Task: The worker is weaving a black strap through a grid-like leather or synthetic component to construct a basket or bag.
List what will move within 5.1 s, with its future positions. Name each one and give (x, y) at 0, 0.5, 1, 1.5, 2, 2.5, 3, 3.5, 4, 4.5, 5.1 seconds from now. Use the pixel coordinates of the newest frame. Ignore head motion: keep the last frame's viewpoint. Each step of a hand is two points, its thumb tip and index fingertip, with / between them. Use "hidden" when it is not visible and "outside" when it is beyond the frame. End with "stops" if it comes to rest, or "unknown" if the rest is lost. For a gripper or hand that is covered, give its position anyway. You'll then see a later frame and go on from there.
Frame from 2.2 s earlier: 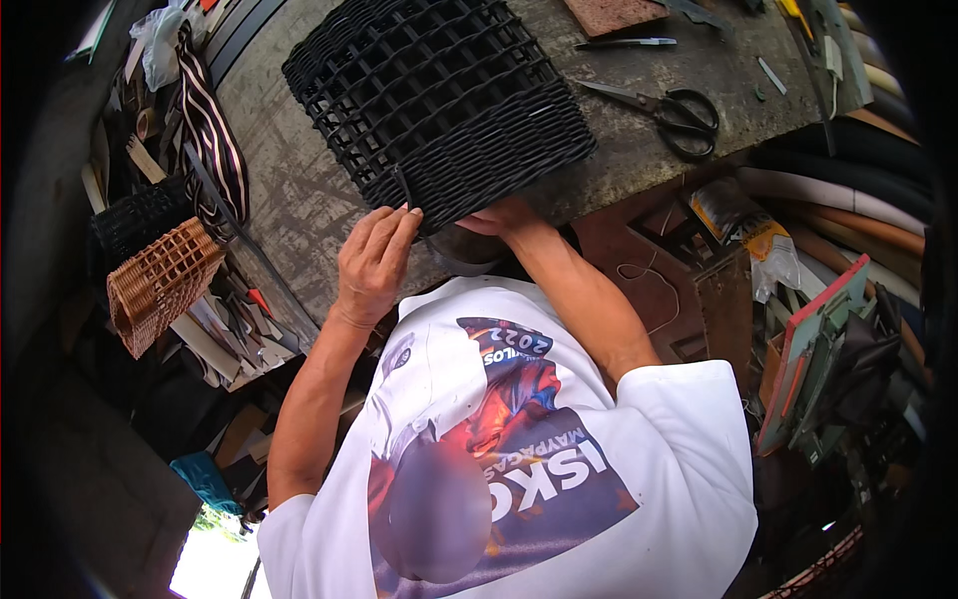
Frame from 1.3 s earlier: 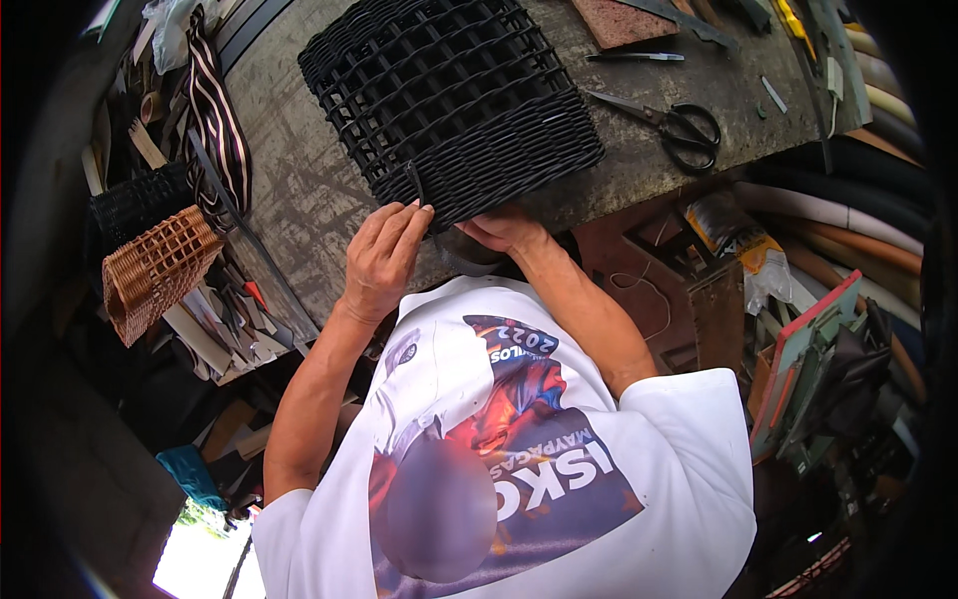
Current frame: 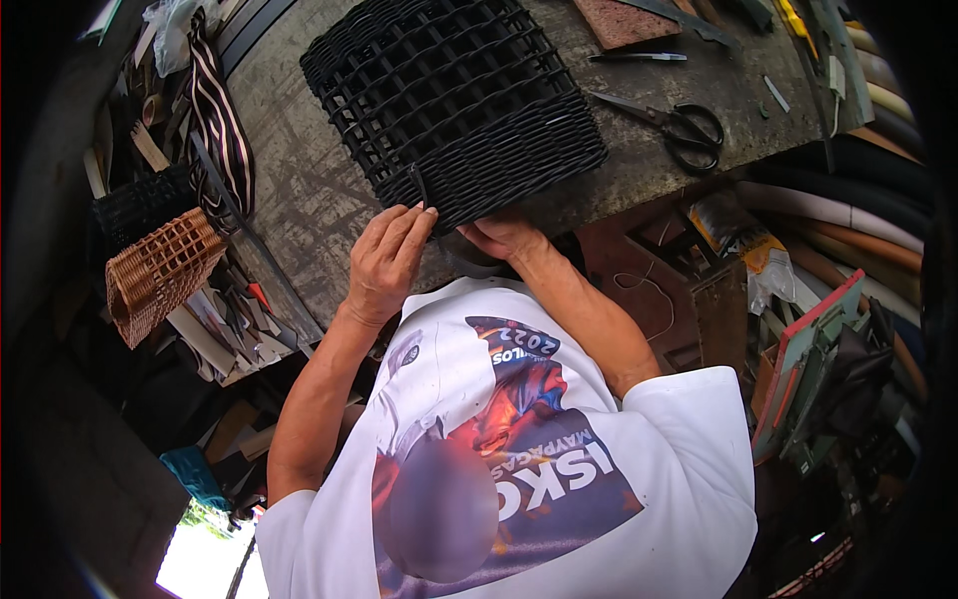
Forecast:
left hand: (420, 228)/(431, 207) (420, 228)/(431, 208) (420, 228)/(431, 208) (420, 228)/(431, 208) (418, 227)/(430, 207) (421, 234)/(435, 207) (425, 237)/(443, 205) (430, 241)/(448, 205) (425, 238)/(437, 208) (423, 242)/(450, 207) (434, 231)/(457, 201)
right hand: (457, 194)/(450, 184) (461, 200)/(451, 185) (460, 197)/(452, 188) (458, 198)/(451, 187) (465, 179)/(461, 161) (466, 190)/(455, 172) (486, 179)/(470, 166) (477, 195)/(473, 174) (476, 196)/(467, 181) (474, 190)/(465, 172) (477, 201)/(464, 182)

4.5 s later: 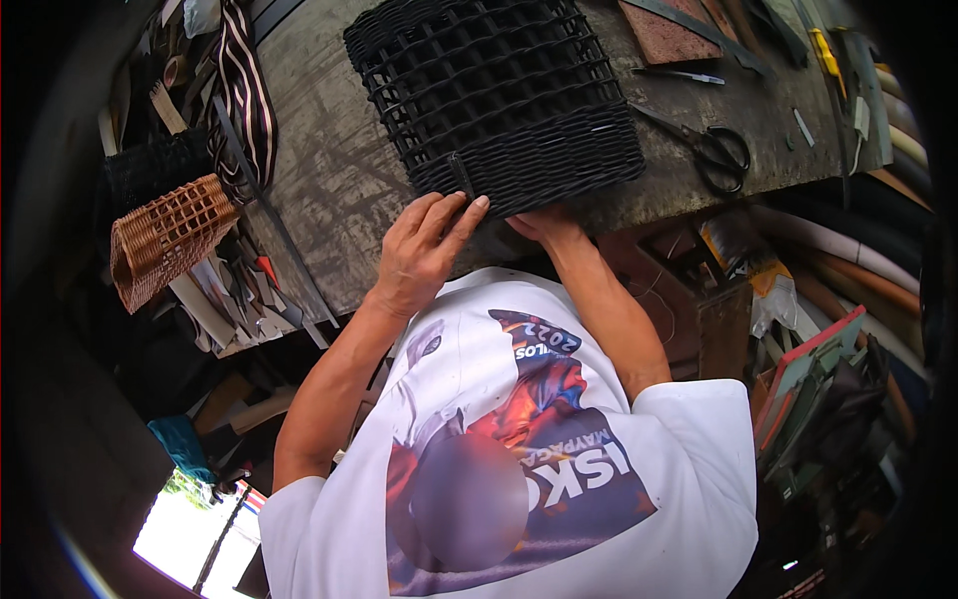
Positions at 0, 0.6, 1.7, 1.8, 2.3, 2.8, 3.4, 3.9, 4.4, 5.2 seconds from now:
black woven basket: (494, 102) (494, 98) (489, 86) stops
black leather strap: (479, 228) (488, 222) (501, 222) (501, 223) (505, 222) (511, 230) (512, 224) (511, 226) (507, 223) (497, 219)
needle with thread: hidden hidden hidden hidden hidden hidden (477, 183) (498, 248) (580, 330) (311, 438)
left hand: (452, 232)/(486, 200) (464, 222)/(493, 195) (470, 214)/(499, 193) (470, 213)/(499, 193) (472, 212)/(497, 192) (476, 213)/(486, 195) (478, 212)/(499, 189) (480, 210)/(502, 182) (479, 209)/(504, 180) (470, 187)/(450, 153)
right hand: (505, 186)/(498, 166) (507, 197)/(497, 177) (513, 178)/(499, 159) (517, 168)/(500, 153) (510, 198)/(519, 195) (476, 193)/(475, 180) (500, 200)/(491, 182) (536, 240)/(514, 234) (691, 387)/(631, 370) unknown

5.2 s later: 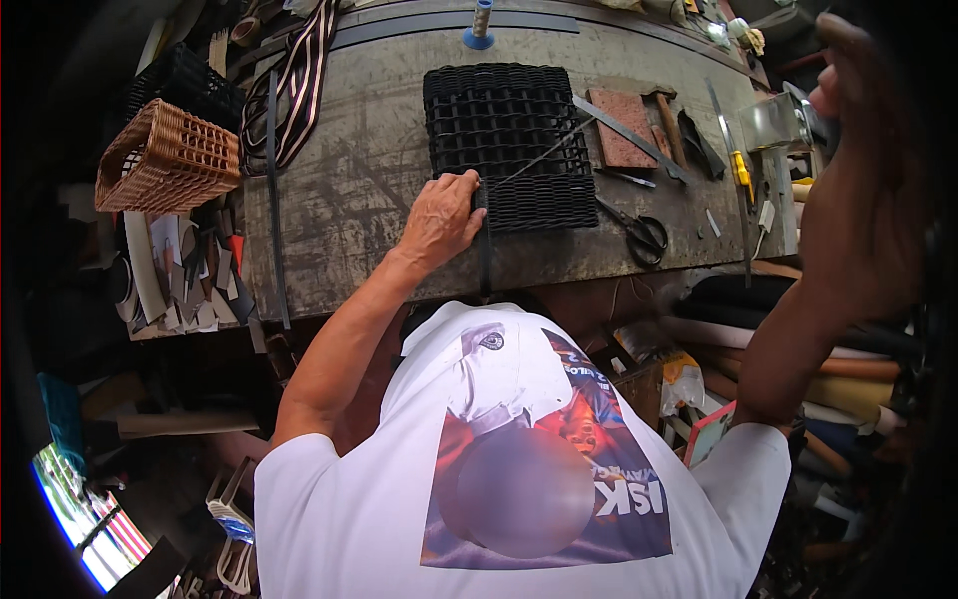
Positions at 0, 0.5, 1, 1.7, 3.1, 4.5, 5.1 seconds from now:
needle with thread: (576, 132) (575, 148) (574, 159) (487, 201) (512, 182) stops
left hand: (478, 210)/(477, 178) (484, 203)/(481, 175) (478, 180)/(476, 178) (494, 171)/(490, 182) (490, 154)/(488, 165) stops

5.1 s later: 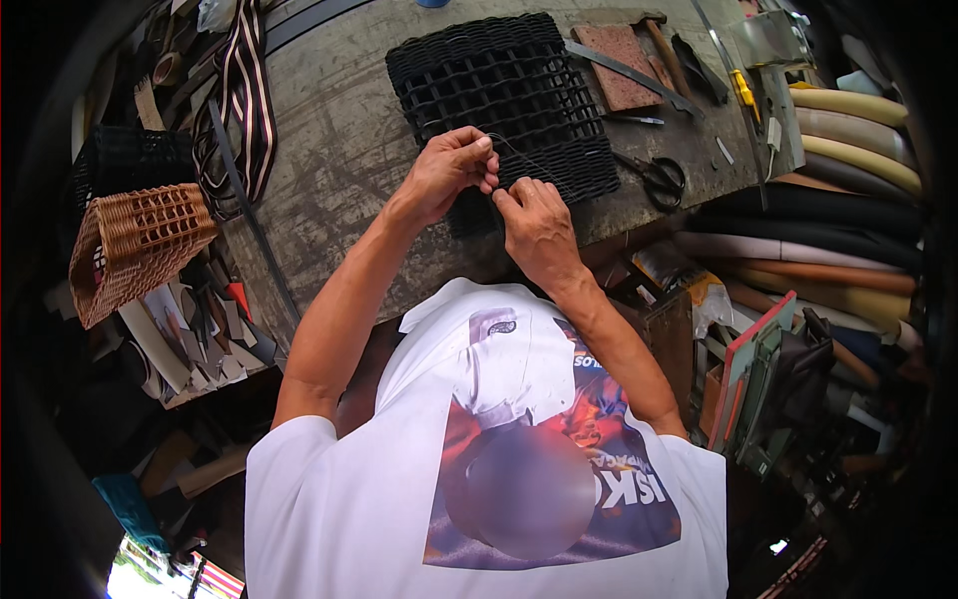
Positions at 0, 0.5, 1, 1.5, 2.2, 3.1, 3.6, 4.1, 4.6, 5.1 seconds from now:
needle with thread: (521, 157) (516, 156) (512, 151) (526, 163) (522, 158) (527, 165) (525, 169) (582, 280) (552, 194) (496, 177)
left hand: (488, 136)/(491, 148) (487, 137)/(491, 152) (485, 136)/(490, 149) (487, 136)/(490, 149) (487, 136)/(491, 148) (478, 136)/(480, 147) (475, 138)/(481, 150) (478, 140)/(484, 152) (486, 156)/(492, 165) (491, 168)/(496, 178)
right hand: (510, 209)/(502, 201) (534, 205)/(514, 193) (517, 204)/(503, 192) (524, 215)/(513, 203) (496, 198)/(497, 191) (529, 195)/(519, 185) (508, 179)/(493, 179) (590, 281)/(591, 284) (571, 200)/(569, 190) (500, 186)/(498, 180)

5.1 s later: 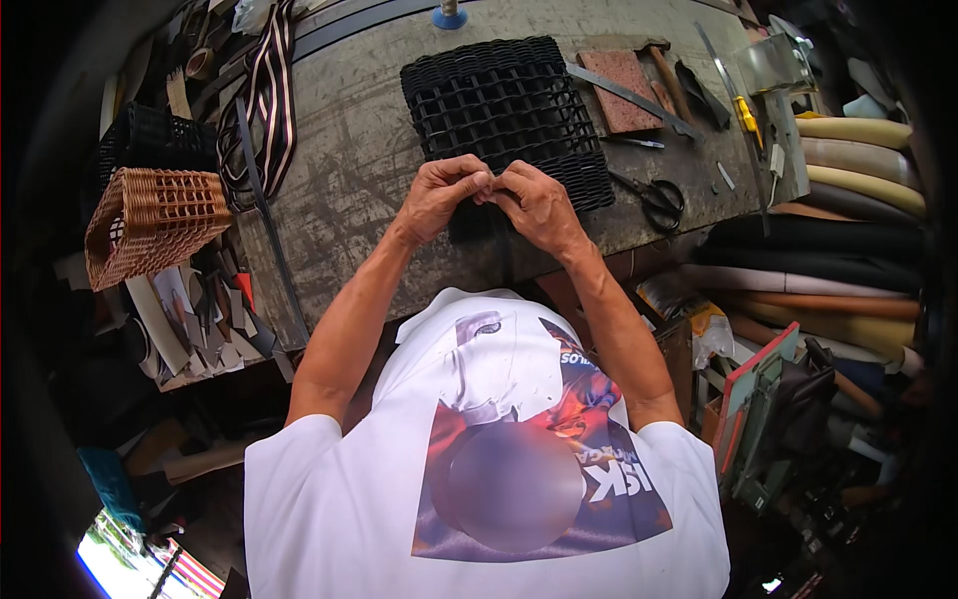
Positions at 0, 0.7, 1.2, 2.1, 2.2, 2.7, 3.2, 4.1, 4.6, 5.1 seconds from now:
needle with thread: (493, 186) (496, 200) (512, 227) (524, 263) (522, 264) (522, 266) (529, 292) (584, 294) (586, 247) (559, 253)
left hand: (487, 176)/(492, 186) (483, 246)/(498, 193) (482, 243)/(500, 196) (482, 241)/(488, 211) (481, 240)/(490, 221) (473, 241)/(492, 220) (484, 262)/(484, 254) (488, 242)/(491, 239) (482, 241)/(477, 246) (494, 244)/(483, 244)
right hand: (497, 196)/(496, 190) (505, 211)/(505, 206) (528, 244)/(527, 238) (556, 306)/(545, 294) (556, 308)/(545, 297) (556, 310)/(541, 301) (555, 332)/(542, 318) (623, 312)/(622, 307) (649, 237)/(641, 229) (566, 248)/(561, 248)

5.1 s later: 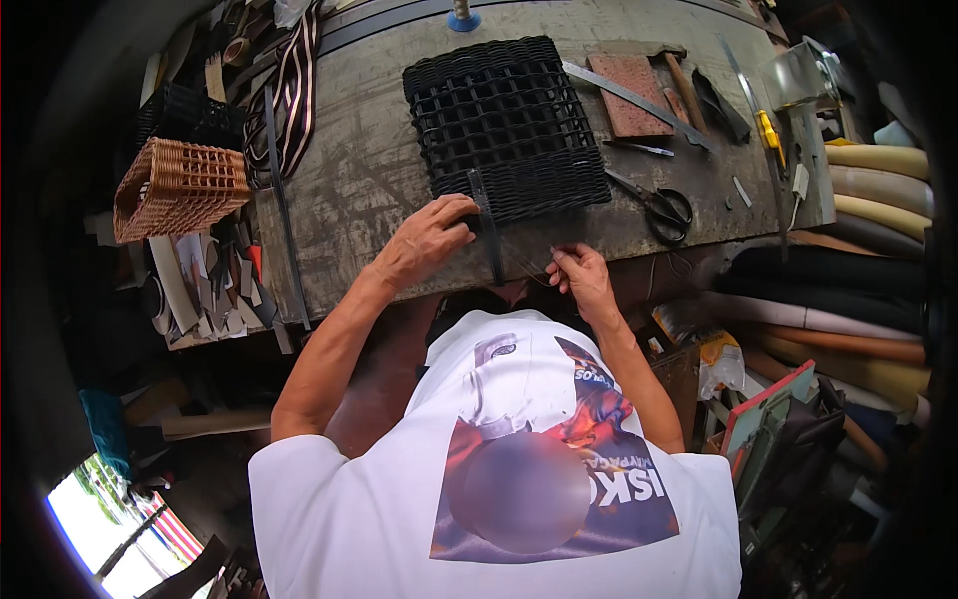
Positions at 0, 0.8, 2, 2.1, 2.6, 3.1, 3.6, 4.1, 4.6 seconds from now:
black woven basket: (503, 129) (507, 131) (510, 149) (513, 149) (521, 180) (523, 195) stops
black leather strap: (488, 226) (488, 230) (463, 239) stops
needle with thread: (551, 255) (514, 234) (515, 240) (510, 235) (484, 240) stops
left hand: (474, 234)/(463, 233) (475, 224)/(481, 212) stops
right hand: (558, 249)/(555, 250) (523, 238)/(518, 235) (525, 254)/(518, 243) (526, 238)/(520, 229) (505, 232)/(501, 226) (505, 231)/(500, 223) stops

